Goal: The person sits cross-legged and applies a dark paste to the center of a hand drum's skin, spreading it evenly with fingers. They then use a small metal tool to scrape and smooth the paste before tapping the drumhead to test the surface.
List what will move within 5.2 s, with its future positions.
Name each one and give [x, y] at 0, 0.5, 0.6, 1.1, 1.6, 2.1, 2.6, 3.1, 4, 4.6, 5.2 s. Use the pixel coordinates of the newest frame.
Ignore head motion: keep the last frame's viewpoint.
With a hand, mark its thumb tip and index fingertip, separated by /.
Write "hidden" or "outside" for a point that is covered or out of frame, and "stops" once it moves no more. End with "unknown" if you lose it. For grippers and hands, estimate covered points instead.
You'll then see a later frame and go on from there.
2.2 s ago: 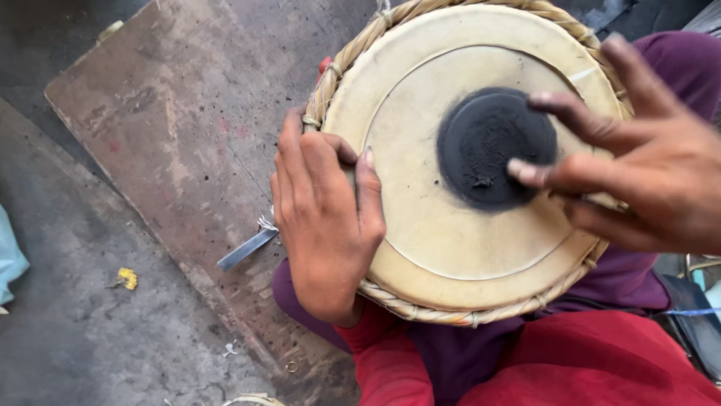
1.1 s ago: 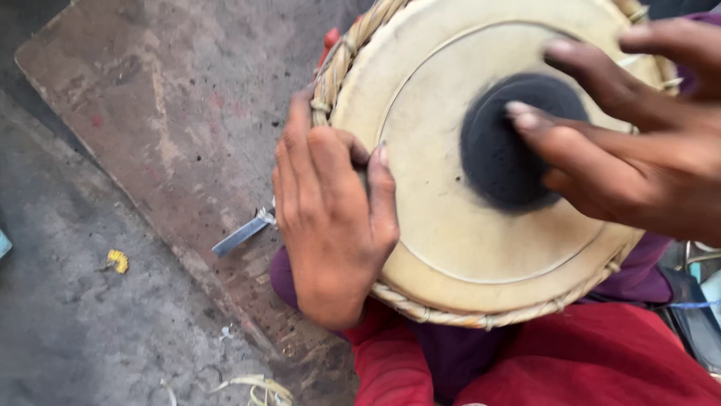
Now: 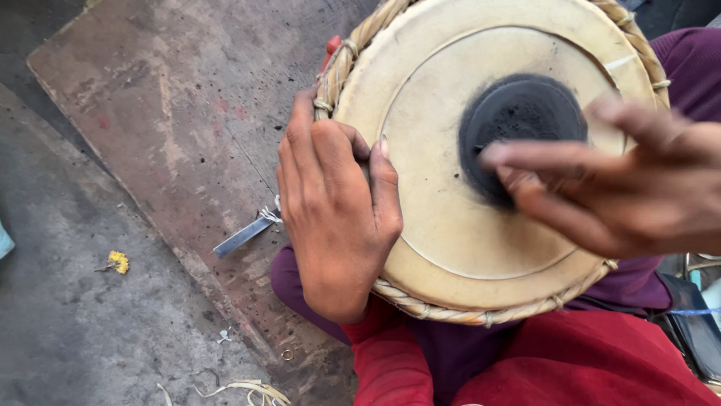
right hand: [571, 190]/[543, 175] [557, 182]/[513, 148] [544, 189]/[494, 168] [541, 175]/[506, 139] [573, 155]/[559, 110] [557, 195]/[525, 158] [572, 176]/[534, 147] [554, 166]/[522, 125] [581, 150]/[550, 110] [550, 188]/[525, 171] [555, 202]/[520, 188]

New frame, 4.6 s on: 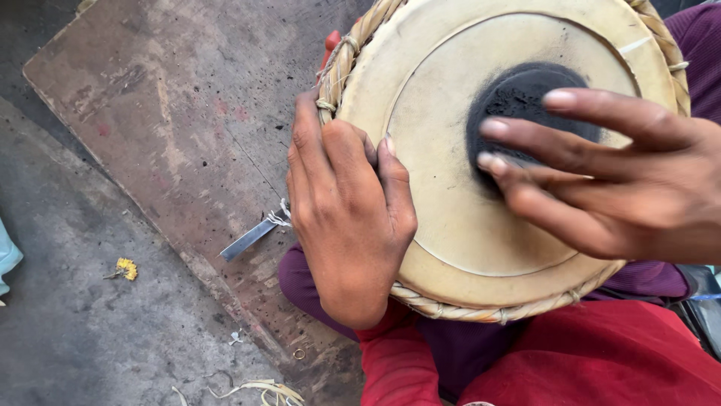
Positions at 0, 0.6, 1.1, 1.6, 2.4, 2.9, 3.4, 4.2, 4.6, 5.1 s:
hand drum with cream skin and black center: [505, 142] [510, 141] [504, 139] [507, 134] [511, 130] [524, 107] [521, 122] [517, 126] [504, 117] [513, 112]
left hand: [383, 146]/[356, 148] [386, 145]/[359, 149] [385, 148]/[358, 149] [385, 152]/[359, 151] [314, 142]/[266, 118] [387, 122]/[350, 84] [386, 127]/[359, 119] [381, 130]/[360, 122] [382, 128]/[360, 129] [380, 131]/[356, 117]
right hand: [558, 178]/[533, 162] [565, 193]/[528, 180] [582, 154]/[555, 103] [549, 174]/[519, 141] [585, 110]/[565, 71] [532, 161]/[502, 146] [554, 176]/[527, 154] [556, 180]/[537, 152] [530, 141]/[475, 115] [540, 177]/[492, 158]

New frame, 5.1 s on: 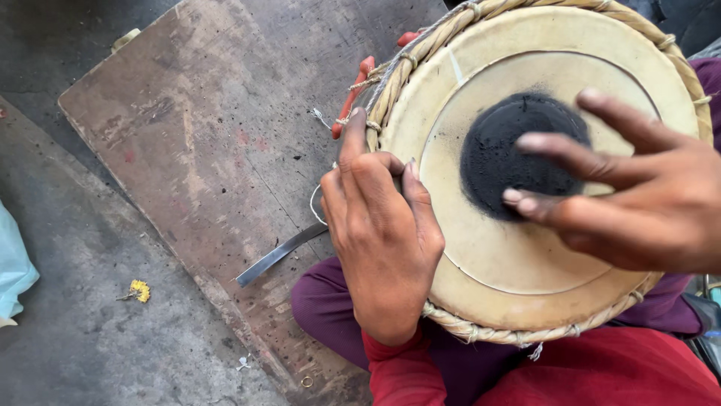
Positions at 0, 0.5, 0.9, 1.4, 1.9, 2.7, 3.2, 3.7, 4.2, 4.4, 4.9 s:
hand drum with cream skin and black center: [539, 167] [535, 172] [536, 171] [543, 187] [521, 186] [511, 185] [513, 187] [512, 186] [519, 182] [514, 183] [508, 186]
left hand: [409, 176]/[390, 165] [407, 177]/[387, 169] [404, 177]/[387, 166] [409, 188]/[385, 183] [358, 212]/[327, 206] [399, 173]/[345, 136] [401, 178]/[354, 148] [407, 177]/[371, 156] [404, 178]/[376, 171] stops
right hand: [561, 222]/[515, 204] [569, 168]/[549, 138] [557, 226]/[522, 212] [578, 218]/[561, 180] [467, 190]/[437, 157] [549, 211]/[507, 179] [555, 200]/[512, 181] [545, 204]/[507, 177] [553, 215]/[503, 195] [550, 210]/[502, 184] [547, 214]/[513, 187]

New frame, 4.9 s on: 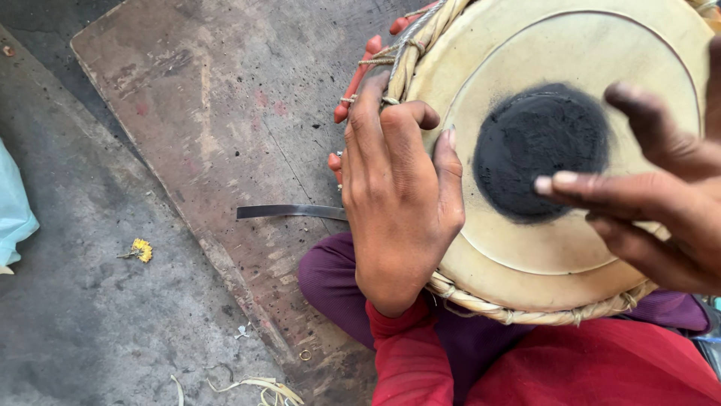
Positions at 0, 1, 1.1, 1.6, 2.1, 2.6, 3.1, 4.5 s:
left hand: [446, 136]/[421, 125] [447, 136]/[425, 125] [447, 138]/[422, 126] [446, 138]/[422, 136] [449, 147]/[426, 133] [444, 152]/[422, 145] [444, 147]/[423, 140] [441, 155]/[416, 151]
right hand: [589, 184]/[560, 149] [563, 188]/[521, 164] [561, 185]/[526, 147] [579, 204]/[542, 182] [592, 221]/[561, 195] [558, 195]/[525, 168] [573, 246]/[534, 219] [580, 157]/[564, 136]

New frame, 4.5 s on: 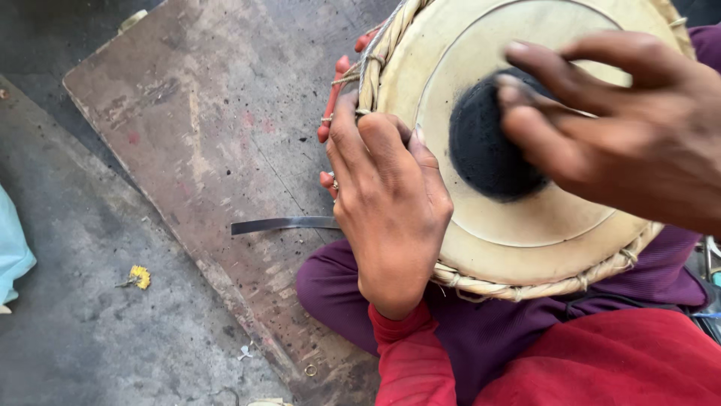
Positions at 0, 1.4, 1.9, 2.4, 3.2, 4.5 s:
hand drum with cream skin and black center: [532, 122] [534, 113] [519, 110] [512, 115] [503, 122] [519, 129]
left hand: [418, 139]/[392, 135] [371, 153]/[349, 161] [426, 125]/[379, 101] [419, 138]/[384, 128] [418, 139]/[385, 138] [415, 142]/[390, 142]
right hand: [549, 129]/[532, 110] [602, 149]/[592, 120] [554, 211]/[529, 196] [560, 188]/[530, 165] [562, 174]/[529, 144] [563, 229]/[535, 199]

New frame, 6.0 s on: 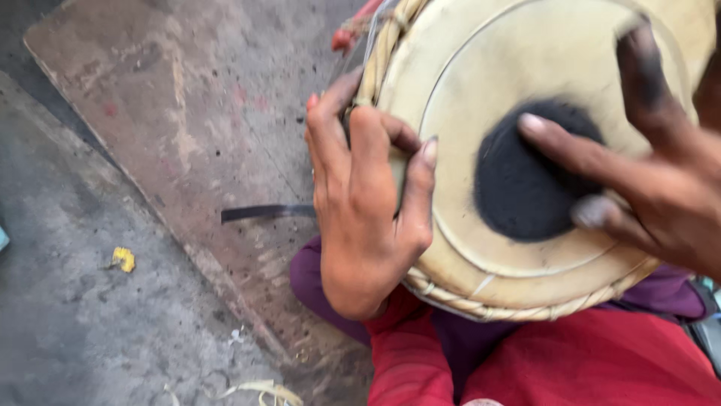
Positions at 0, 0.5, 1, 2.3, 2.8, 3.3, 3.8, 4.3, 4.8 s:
hand drum with cream skin and black center: [545, 135] [553, 141] [563, 166] [554, 153] [553, 155] [555, 162] [553, 160] [554, 159] [573, 155]
left hand: [430, 150]/[405, 136] [423, 156]/[401, 154] [434, 149]/[367, 109] [445, 165]/[415, 152] [444, 163]/[414, 148] [443, 161]/[410, 154] [439, 162]/[407, 159] [437, 161]/[407, 160] [422, 144]/[382, 127]
right hand: [578, 220]/[544, 153] [589, 220]/[561, 147] [660, 271]/[577, 219] [584, 257]/[554, 199] [585, 277]/[549, 222] [581, 269]/[559, 191] [576, 252]/[555, 185] [584, 258]/[556, 184] [630, 233]/[610, 169]

